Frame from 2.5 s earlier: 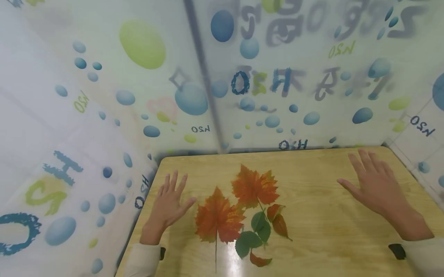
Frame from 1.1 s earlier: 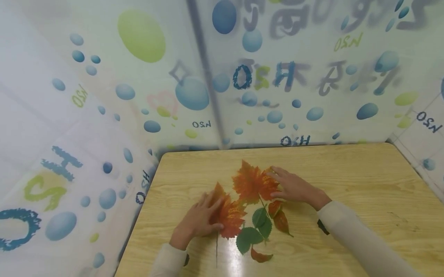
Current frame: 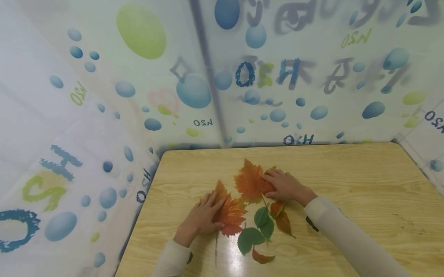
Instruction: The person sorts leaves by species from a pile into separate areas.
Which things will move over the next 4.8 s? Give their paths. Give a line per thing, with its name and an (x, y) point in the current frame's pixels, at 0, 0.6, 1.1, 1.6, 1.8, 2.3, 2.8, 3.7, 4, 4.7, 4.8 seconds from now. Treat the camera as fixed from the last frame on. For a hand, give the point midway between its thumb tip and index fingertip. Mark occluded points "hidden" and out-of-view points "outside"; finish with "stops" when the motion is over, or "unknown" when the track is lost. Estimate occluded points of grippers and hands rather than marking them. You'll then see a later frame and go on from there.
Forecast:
orange maple leaf: (225, 211) (225, 211) (223, 211) (222, 211) (220, 211) (216, 203) (198, 190) (185, 178) (183, 178) stops
left hand: (221, 211) (221, 210) (219, 210) (216, 210) (215, 208) (208, 201) (188, 187) (179, 180) (177, 180) (174, 194) (173, 196)

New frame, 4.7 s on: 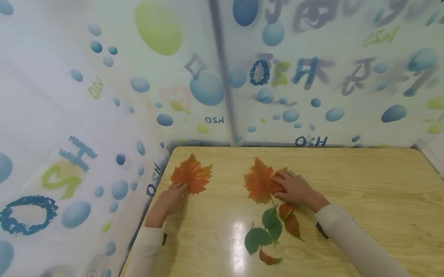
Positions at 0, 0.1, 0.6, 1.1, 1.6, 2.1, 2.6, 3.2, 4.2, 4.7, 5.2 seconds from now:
orange maple leaf: (264, 182) (265, 180) (270, 176) (270, 176) (271, 178) (272, 177) (270, 172) (268, 170) (238, 171) stops
right hand: (269, 186) (270, 186) (274, 182) (274, 196) (274, 199) (276, 199) (269, 189) (265, 180) (231, 187) (228, 187) (227, 189)

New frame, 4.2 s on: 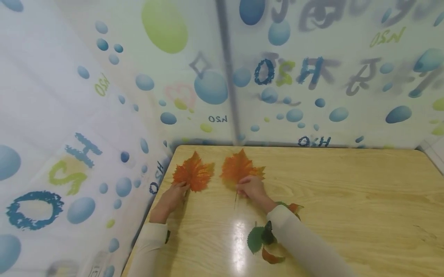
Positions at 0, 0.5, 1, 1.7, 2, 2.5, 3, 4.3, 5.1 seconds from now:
left hand: (184, 191) (184, 191) (184, 191) (184, 191) (185, 191) (185, 191) (184, 191) (226, 202) (253, 222)
right hand: (234, 186) (231, 186) (230, 188) (230, 189) (231, 190) (248, 181) (269, 187) (279, 202) (278, 206)

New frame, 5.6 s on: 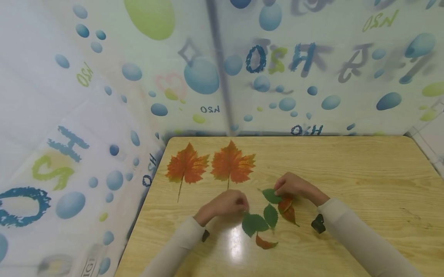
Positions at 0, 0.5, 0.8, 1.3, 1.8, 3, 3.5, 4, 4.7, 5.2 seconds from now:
small green leaf: (248, 225) (248, 205) (252, 200) (265, 182) hidden (273, 172) (271, 172) (273, 169) stops
small green leaf: (272, 195) (275, 193) (277, 191) (289, 183) (303, 178) (300, 173) (297, 172) (293, 172) stops
left hand: (244, 209) (242, 198) (247, 194) (261, 181) (270, 179) (265, 173) (264, 177) (268, 176) stops
right hand: (272, 194) (273, 191) (276, 188) (289, 181) (302, 177) (302, 170) (297, 168) (294, 167) (293, 166) (287, 173)

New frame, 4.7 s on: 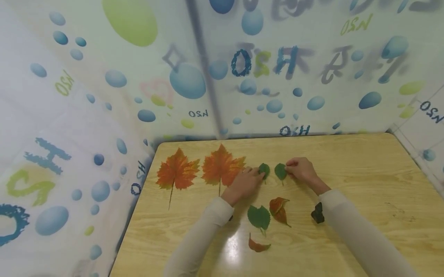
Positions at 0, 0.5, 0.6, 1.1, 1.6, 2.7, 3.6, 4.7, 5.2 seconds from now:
small green leaf: (255, 216) (255, 216) (255, 216) (255, 216) (254, 217) (269, 192) (296, 169) stops
right hand: (282, 167) (276, 174) (271, 181) (258, 218) (256, 230) (276, 204) (294, 182) (290, 181) (265, 218)

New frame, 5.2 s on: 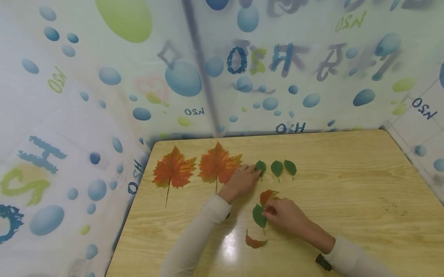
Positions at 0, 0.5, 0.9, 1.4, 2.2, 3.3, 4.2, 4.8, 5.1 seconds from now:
small green leaf: (259, 215) (258, 215) (256, 217) (262, 211) (299, 165) stops
right hand: (262, 215) (261, 231) (265, 229) (273, 224) (301, 178) (304, 178) (304, 178) (304, 175) (298, 170)

